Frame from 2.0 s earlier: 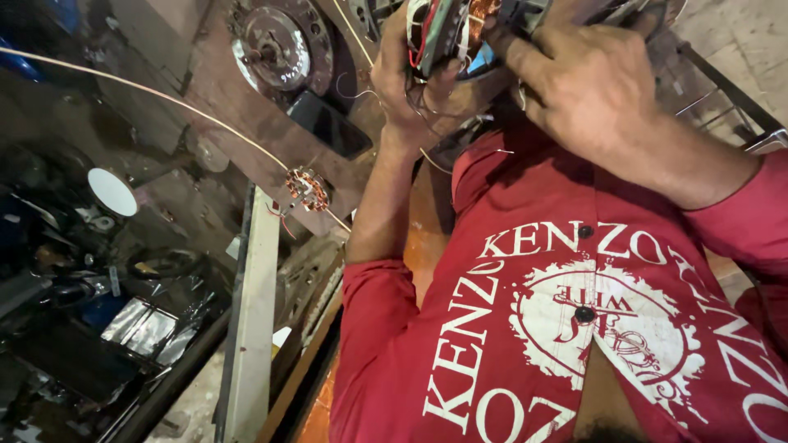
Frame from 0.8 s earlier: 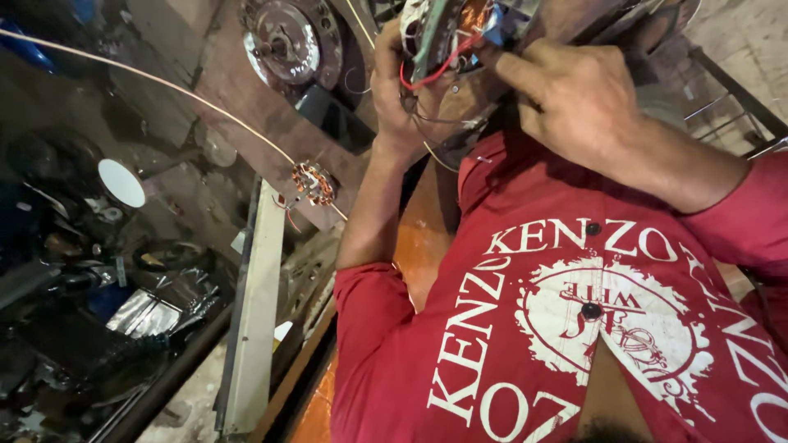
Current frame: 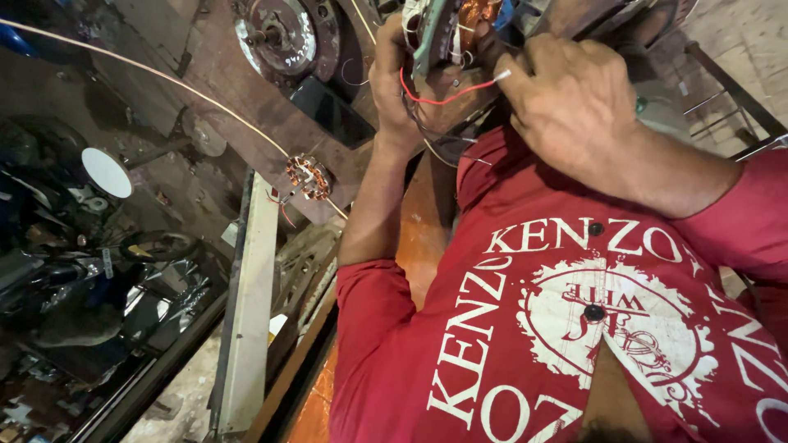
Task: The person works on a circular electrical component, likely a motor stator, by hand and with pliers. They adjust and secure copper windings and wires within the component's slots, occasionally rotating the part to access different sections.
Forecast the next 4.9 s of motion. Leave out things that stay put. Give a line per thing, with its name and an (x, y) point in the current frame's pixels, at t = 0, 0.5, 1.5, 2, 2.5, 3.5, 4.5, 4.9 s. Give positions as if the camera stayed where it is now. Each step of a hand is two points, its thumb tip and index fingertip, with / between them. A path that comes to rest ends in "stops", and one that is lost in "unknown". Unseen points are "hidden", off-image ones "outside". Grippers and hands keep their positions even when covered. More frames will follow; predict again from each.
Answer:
green-rimmed motor stator with copper windings: (443, 25) (448, 25) (441, 15) outside (404, 2) outside (441, 5) (453, 4)
green-handled hand tool: hidden (627, 100) hidden hidden hidden hidden (637, 69) (638, 77)
left hand: (455, 67)/(418, 16) (443, 83)/(428, 4) (442, 39)/outside (401, 15)/outside (401, 59)/outside (428, 61)/outside (441, 67)/outside (448, 63)/outside
right hand: (516, 102)/(496, 53) (509, 88)/(510, 69) (519, 87)/(490, 21) (469, 76)/(459, 49) (500, 75)/(466, 32) (515, 61)/(486, 20) (517, 77)/(507, 49) (520, 90)/(499, 32)

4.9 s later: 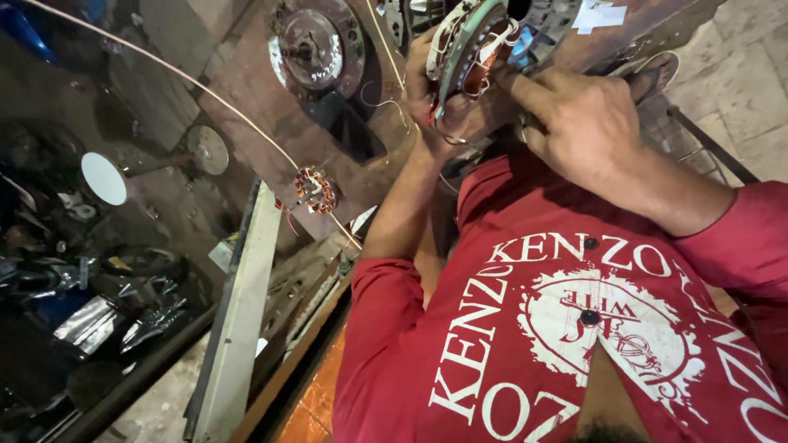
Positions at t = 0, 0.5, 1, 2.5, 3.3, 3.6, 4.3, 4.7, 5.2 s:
green-rimmed motor stator with copper windings: (470, 49) (472, 56) (471, 63) (460, 69) (472, 78) (471, 73) (469, 83) (467, 113) (504, 15)
green-handled hand tool: (628, 127) (628, 136) (629, 145) (629, 150) (649, 141) (656, 137) (647, 134) (632, 148) (657, 125)
left hand: (463, 100)/(450, 39) (465, 107)/(451, 47) (461, 118)/(440, 55) (465, 119)/(429, 69) (484, 129)/(441, 80) (482, 129)/(440, 80) (392, 77)/(429, 58) (496, 153)/(434, 87) (491, 13)/outside
right hand: (524, 129)/(510, 77) (526, 134)/(521, 94) (521, 129)/(519, 113) (520, 132)/(517, 115) (545, 155)/(518, 106) (544, 147)/(517, 108) (537, 142)/(509, 103) (528, 153)/(512, 124) (564, 111)/(545, 47)

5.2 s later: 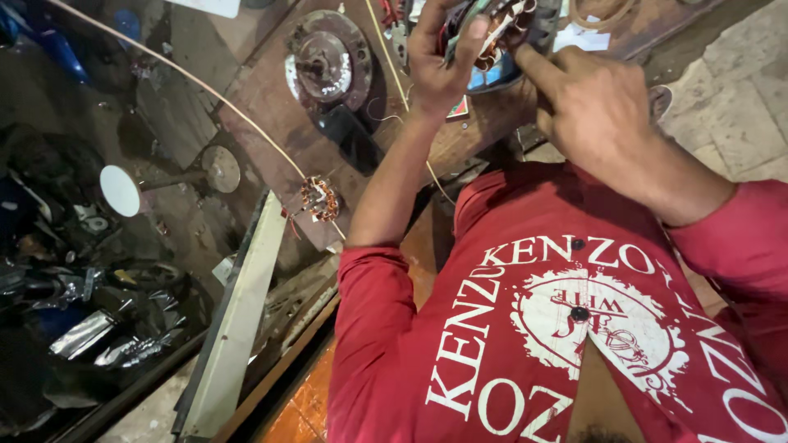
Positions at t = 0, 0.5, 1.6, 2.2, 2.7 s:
green-rimmed motor stator with copper windings: (488, 27) (482, 39) (498, 27) (497, 41) (490, 43)
green-handled hand tool: (626, 123) (649, 99) (650, 127) (628, 129) (612, 131)
left hand: (475, 24)/outside (483, 40)/(476, 14) (482, 49)/outside (477, 58)/(467, 4) (466, 74)/(455, 19)
right hand: (542, 111)/(521, 53) (544, 99)/(527, 55) (547, 109)/(533, 71) (532, 123)/(526, 82) (519, 114)/(518, 101)

